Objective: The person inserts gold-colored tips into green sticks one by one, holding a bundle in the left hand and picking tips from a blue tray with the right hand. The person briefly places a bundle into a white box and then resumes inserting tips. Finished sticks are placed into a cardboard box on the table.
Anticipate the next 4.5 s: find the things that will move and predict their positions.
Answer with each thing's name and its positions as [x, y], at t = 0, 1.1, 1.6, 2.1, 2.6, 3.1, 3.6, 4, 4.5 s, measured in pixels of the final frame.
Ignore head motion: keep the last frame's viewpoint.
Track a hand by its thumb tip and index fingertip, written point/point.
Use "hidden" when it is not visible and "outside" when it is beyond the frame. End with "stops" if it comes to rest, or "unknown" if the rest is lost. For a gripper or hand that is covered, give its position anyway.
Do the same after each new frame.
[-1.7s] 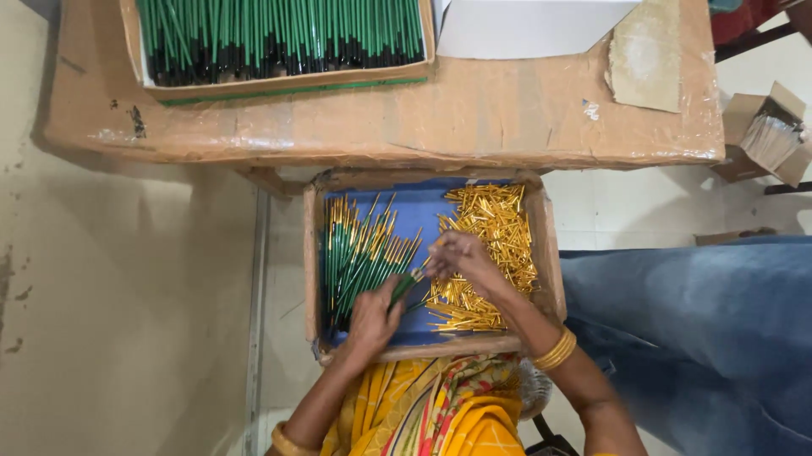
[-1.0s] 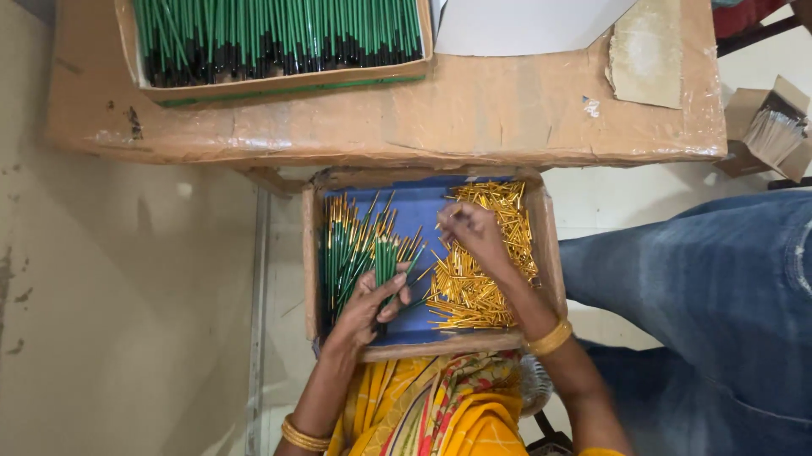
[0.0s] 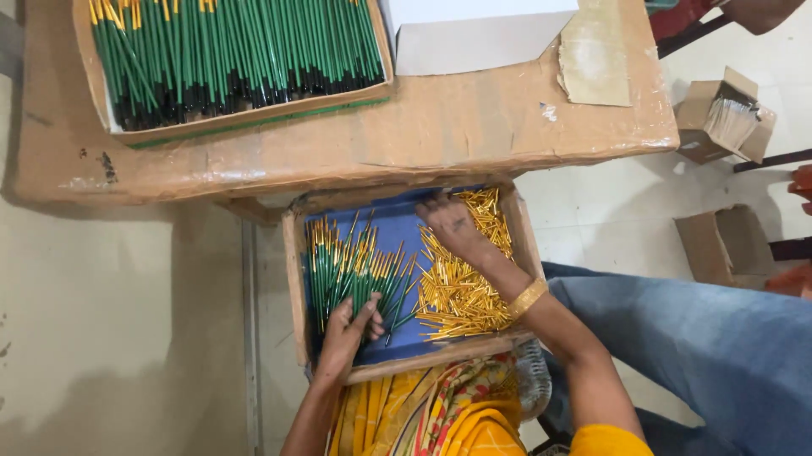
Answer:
bundle of green sticks: [358, 296] [387, 274] [256, 243] [357, 269] [376, 276] [363, 267] [374, 266] [394, 278] [365, 274]
gold tip: hidden hidden hidden hidden hidden hidden [421, 235] [413, 252] hidden
left hand: [373, 303]/[379, 297] [392, 278]/[391, 262] [270, 232]/[297, 215] [373, 273]/[377, 258] [384, 278]/[388, 279] [378, 271]/[379, 258] [391, 271]/[400, 262] [388, 288]/[389, 272] [376, 279]/[381, 273]
right hand: [428, 218]/[425, 210] [435, 251]/[437, 235] [542, 261]/[607, 192] [540, 239]/[675, 234] [435, 194]/[430, 184] [435, 204]/[437, 198] [431, 226]/[430, 228] [422, 239]/[421, 242] [439, 203]/[430, 196]

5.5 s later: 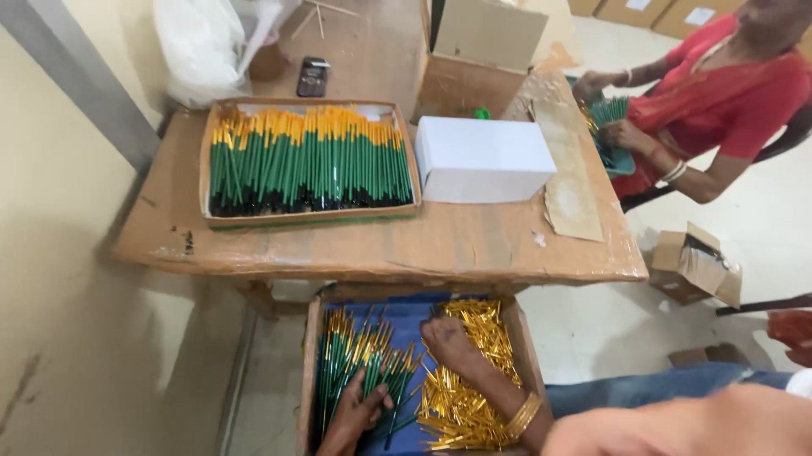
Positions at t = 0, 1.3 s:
left hand: [384, 388]/[383, 370] [397, 389]/[405, 378]

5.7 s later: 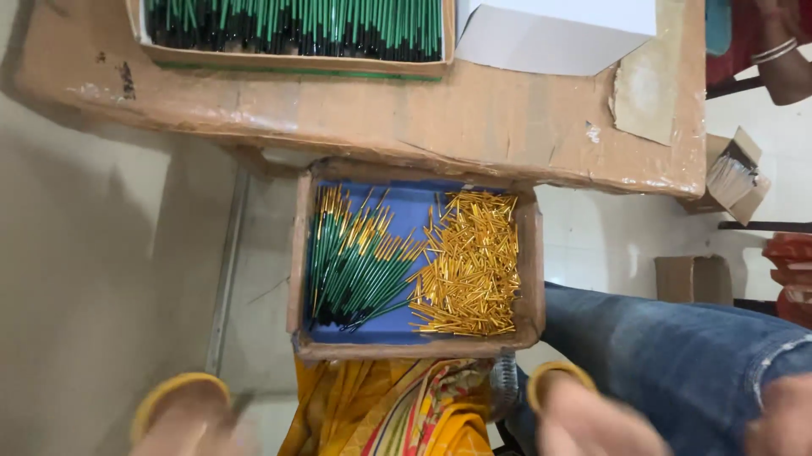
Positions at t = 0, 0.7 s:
right hand: [510, 375]/[514, 359] [436, 227]/[434, 222]

